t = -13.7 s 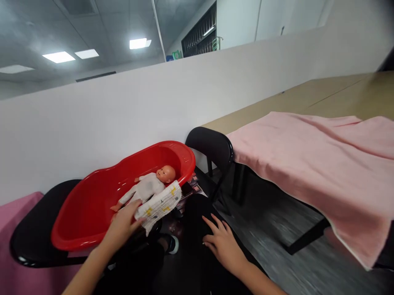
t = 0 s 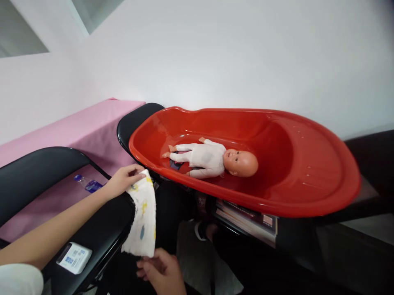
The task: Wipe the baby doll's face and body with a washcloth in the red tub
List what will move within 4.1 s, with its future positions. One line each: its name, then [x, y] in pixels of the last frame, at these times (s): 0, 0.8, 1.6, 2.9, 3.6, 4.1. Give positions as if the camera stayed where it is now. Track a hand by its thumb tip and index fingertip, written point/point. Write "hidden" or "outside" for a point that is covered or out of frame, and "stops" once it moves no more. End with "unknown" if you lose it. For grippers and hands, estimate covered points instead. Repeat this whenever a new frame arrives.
white patterned washcloth: [142, 215] [138, 230] [146, 232] [150, 235] [149, 233] [155, 239]
right hand: [149, 257]/[144, 262] [157, 212]/[151, 210] [169, 241]/[156, 241] [156, 240]/[156, 215] [159, 240]/[156, 217] [162, 235]/[165, 210]

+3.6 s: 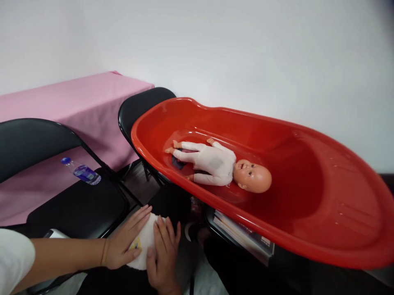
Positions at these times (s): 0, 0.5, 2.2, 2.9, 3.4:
white patterned washcloth: [145, 241] [151, 252] [138, 249] stops
left hand: [137, 253]/[150, 217] [144, 262]/[153, 223] [134, 204]/[145, 194] [126, 192]/[144, 186] [129, 193]/[146, 185]
right hand: [154, 247]/[154, 223] [164, 256]/[171, 227] [133, 234]/[150, 209] [191, 226]/[173, 210] [181, 244]/[154, 249]

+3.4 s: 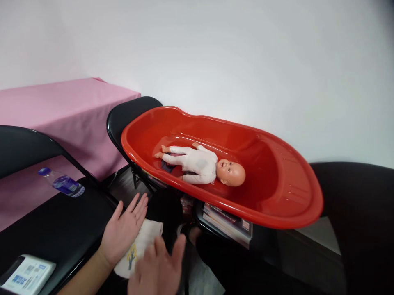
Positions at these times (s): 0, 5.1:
white patterned washcloth: [139, 247] [237, 155]
right hand: [178, 239]/[153, 246] [232, 154]/[239, 167]

